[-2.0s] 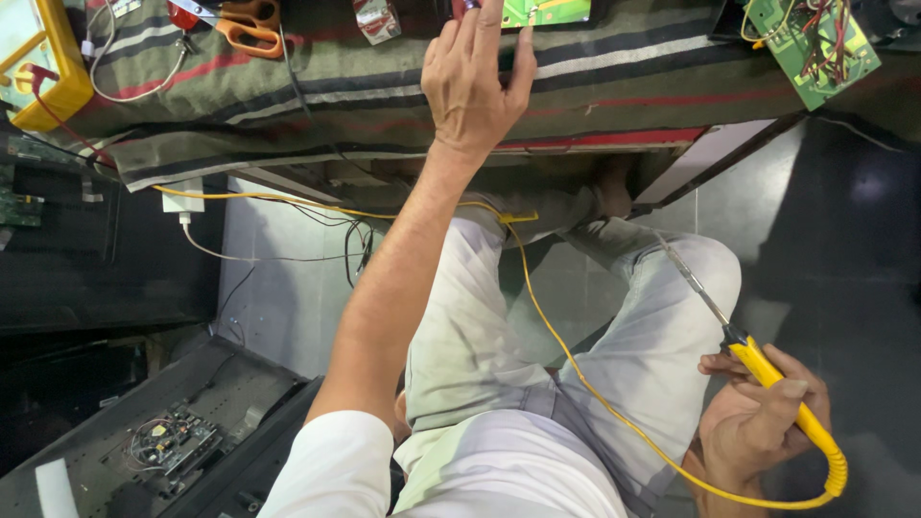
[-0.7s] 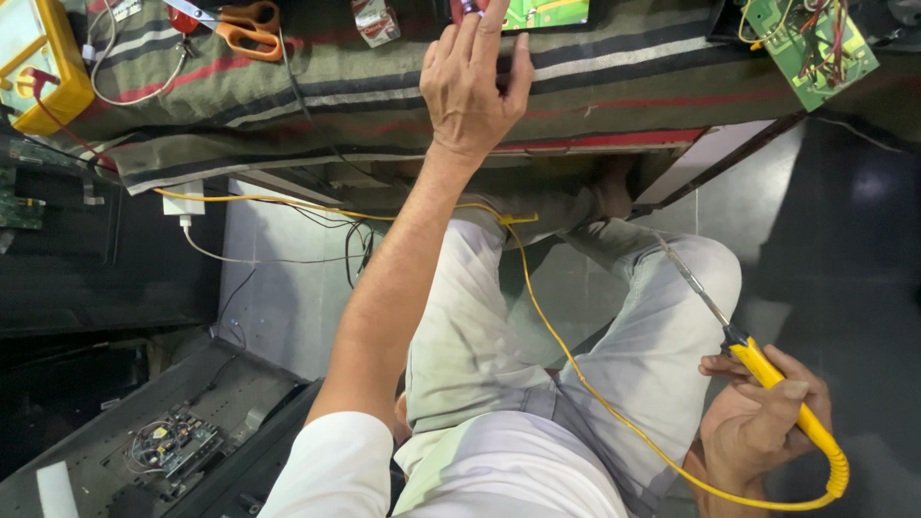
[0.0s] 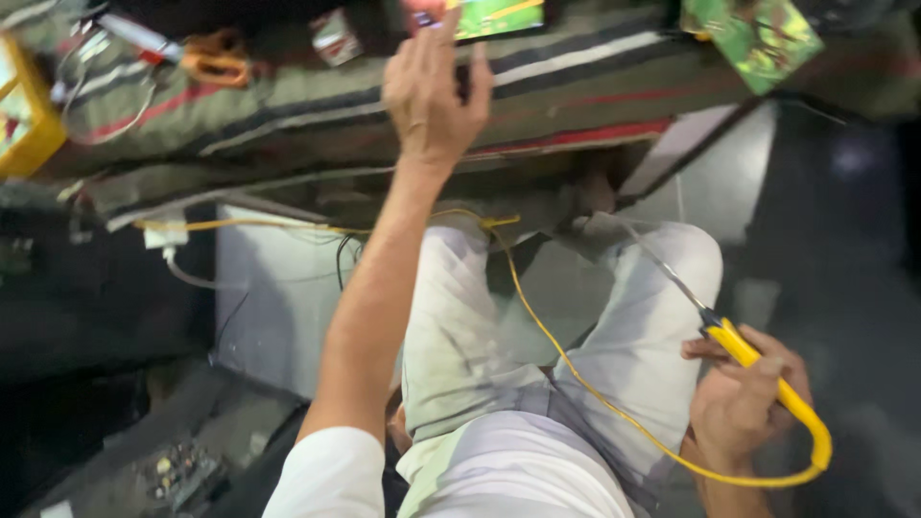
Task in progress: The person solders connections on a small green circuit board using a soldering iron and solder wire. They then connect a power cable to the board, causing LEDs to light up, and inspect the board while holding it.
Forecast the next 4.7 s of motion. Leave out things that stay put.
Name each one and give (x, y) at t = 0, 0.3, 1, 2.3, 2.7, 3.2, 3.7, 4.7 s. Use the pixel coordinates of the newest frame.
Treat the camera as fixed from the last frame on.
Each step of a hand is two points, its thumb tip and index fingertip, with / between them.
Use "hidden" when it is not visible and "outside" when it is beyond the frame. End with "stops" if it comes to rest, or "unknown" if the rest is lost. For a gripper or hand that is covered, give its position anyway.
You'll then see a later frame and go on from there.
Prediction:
yellow soldering iron: (718, 329) (709, 334) (716, 332) (740, 330) (746, 328) (768, 321) (777, 318) (802, 332)
small red and white solder wire pack: (334, 37) (334, 37) (334, 37) (334, 37) (334, 37) (334, 37) (346, 31) (531, 150)
left hand: (476, 49)/(451, 2) (471, 49)/(456, 11) (473, 40)/(470, 41) (481, 37)/(478, 37) (510, 45)/(510, 45) (622, 76)/(629, 66) (376, 40)/(338, 4) (573, 131)/(586, 115)
right hand: (778, 364)/(739, 352) (761, 369)/(728, 358) (766, 362)/(737, 335) (791, 361)/(761, 335) (796, 361)/(766, 336) (830, 358)/(786, 338) (839, 354)/(794, 331) (866, 369)/(824, 335)

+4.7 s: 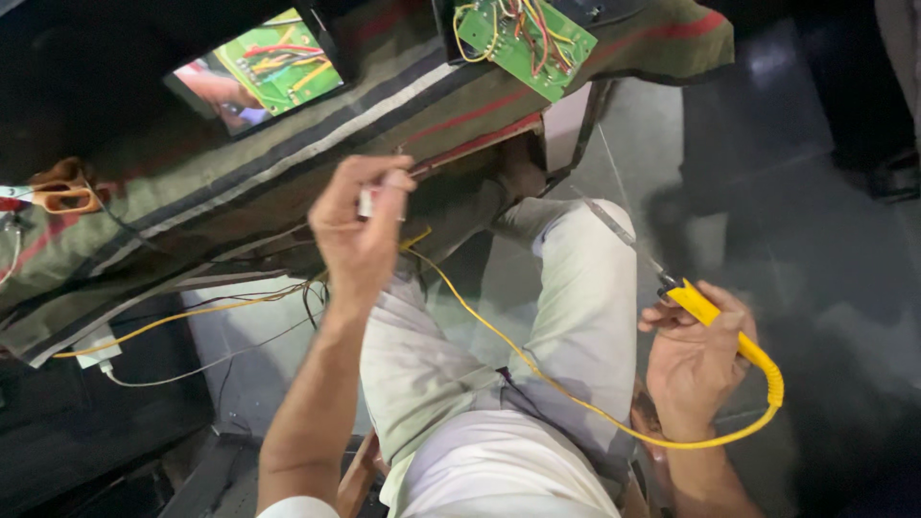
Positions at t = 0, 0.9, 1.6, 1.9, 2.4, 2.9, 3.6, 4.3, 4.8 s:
yellow soldering iron: (681, 295) (680, 293) (685, 307) (684, 311) (683, 312) (686, 308) (711, 208) (697, 192) (693, 194)
small red and white solder wire pack: (374, 200) (505, 224) (506, 226) (503, 227) (502, 231) (504, 223) hidden hidden hidden
left hand: (396, 179)/(400, 163) (540, 218)/(537, 206) (540, 219)/(540, 208) (536, 219)/(535, 208) (537, 223)/(536, 212) (536, 220)/(536, 206) (555, 110)/(573, 56) (548, 108)/(569, 51) (542, 102)/(566, 50)
right hand: (738, 320)/(701, 293) (738, 318)/(698, 292) (749, 327)/(699, 311) (748, 332)/(701, 312) (748, 331)/(700, 315) (751, 329)/(702, 311) (768, 239)/(746, 219) (747, 218)/(724, 197) (746, 221)/(721, 202)

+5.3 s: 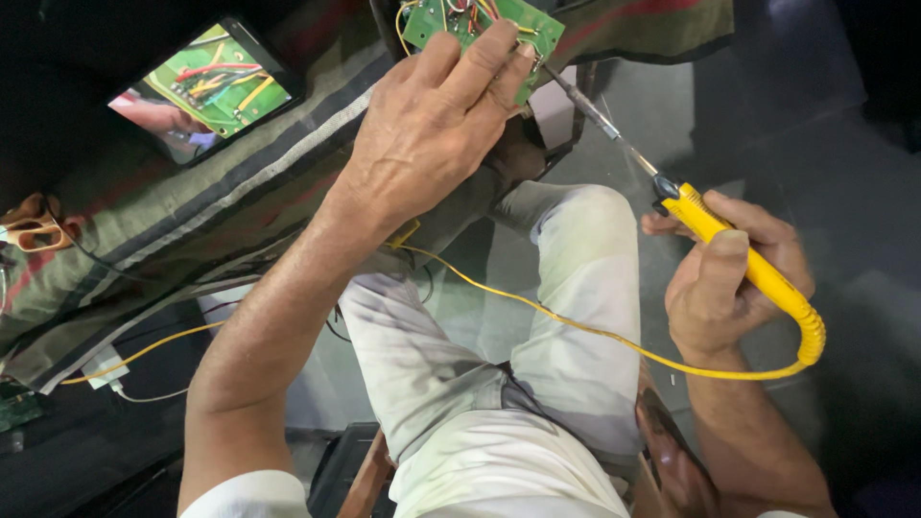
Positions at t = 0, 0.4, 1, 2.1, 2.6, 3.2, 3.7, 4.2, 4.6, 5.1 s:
yellow soldering iron: (679, 201) (678, 201) (657, 211) (710, 188) (692, 185) (691, 185) (690, 187) (689, 187) stops
right hand: (734, 234)/(715, 209) (733, 234)/(713, 209) (691, 244)/(693, 208) (783, 211)/(747, 195) (756, 208)/(732, 193) (753, 208)/(727, 193) (758, 210)/(727, 197) (754, 209)/(724, 197) (751, 213)/(724, 198) (745, 210)/(718, 197)

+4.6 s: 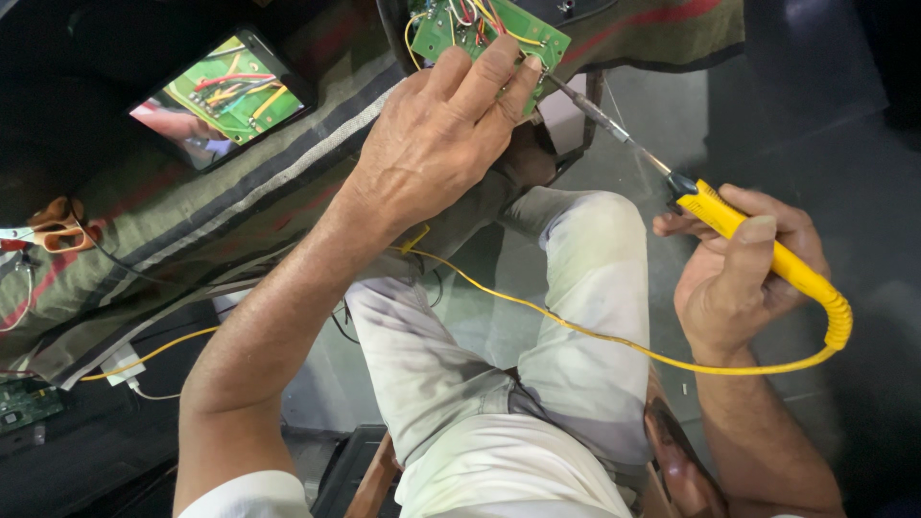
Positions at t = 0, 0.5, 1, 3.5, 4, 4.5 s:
black power cable: (135, 270) (135, 270) (135, 270) (135, 270) (135, 270) (193, 333)
left hand: (495, 124)/(524, 64) (494, 121)/(519, 64) (502, 122)/(523, 62) (177, 452)/(164, 450) (100, 433)/(78, 434) (95, 425)/(78, 421)

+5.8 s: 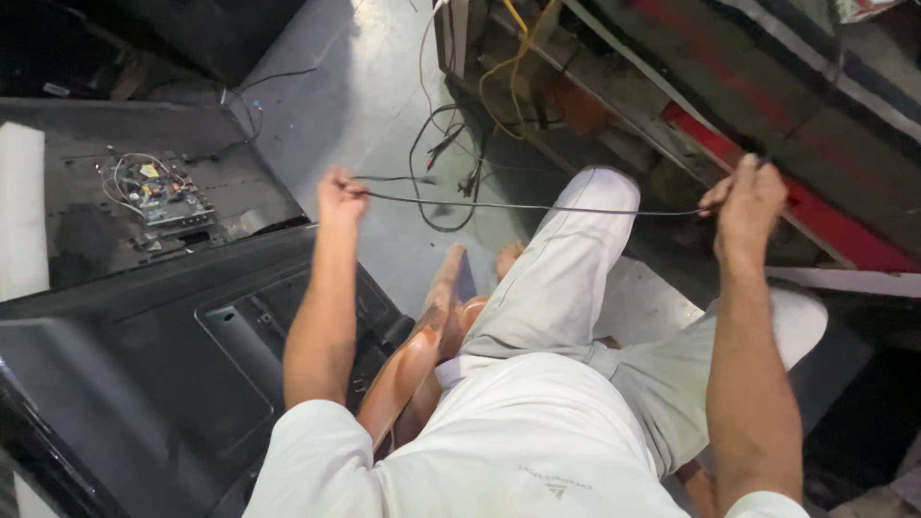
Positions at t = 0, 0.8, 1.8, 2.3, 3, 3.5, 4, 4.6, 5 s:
white charger with cable: hidden hidden hidden (419, 14) (362, 170) (370, 191) outside outside outside
black power cable: (532, 207) (499, 224) (504, 107) (498, 85) (426, 33) (422, 12) (541, 20) (691, 32) (691, 32)
left hand: (327, 142)/(337, 157) (433, 188)/(447, 189) unknown
right hand: (751, 142)/(732, 155) (509, 135)/(490, 144) (451, 3)/(446, 30) outside outside outside (464, 117)/(458, 121) (630, 231)/(614, 228) (701, 260)/(688, 249)

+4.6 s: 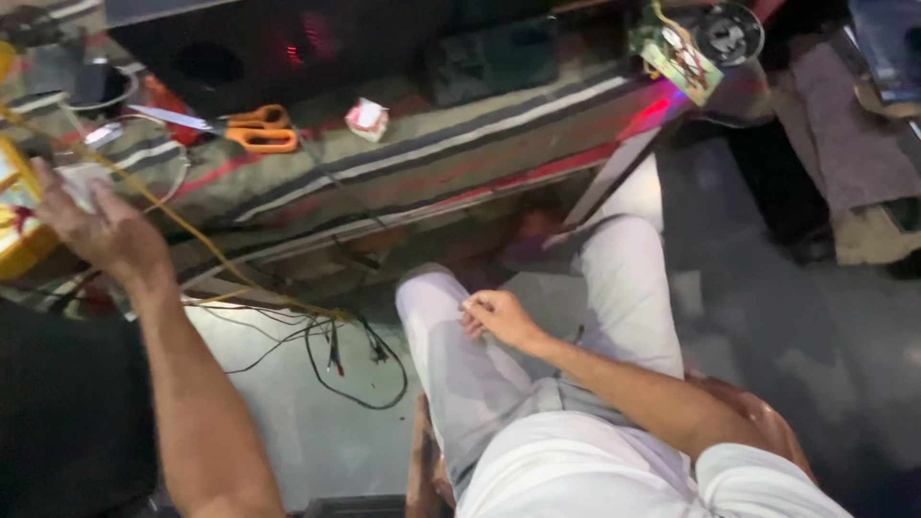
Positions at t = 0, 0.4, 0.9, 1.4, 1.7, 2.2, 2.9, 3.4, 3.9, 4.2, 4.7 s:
green circuit board with wires and LEDs: (679, 60) (679, 60) (679, 60) (679, 60) (682, 51) (707, 30) (705, 33) (720, 14) stops
white charger with cable: (83, 184) (117, 149) (151, 148) (151, 148) (151, 148) hidden hidden hidden hidden hidden hidden
left hand: (82, 167)/(12, 128) (123, 146)/(100, 116) (303, 174)/(275, 150) (634, 85)/(646, 43) (651, 61)/(658, 25) (700, 36)/(698, 9) (709, 0)/outside outside outside outside outside
right hand: (460, 299)/(453, 307) (516, 266)/(504, 268) (742, 125)/(781, 103) (713, 97)/(766, 47) (720, 86)/(753, 50) (771, 32)/(794, 12) (792, 23)/(800, 10) outside outside outside outside

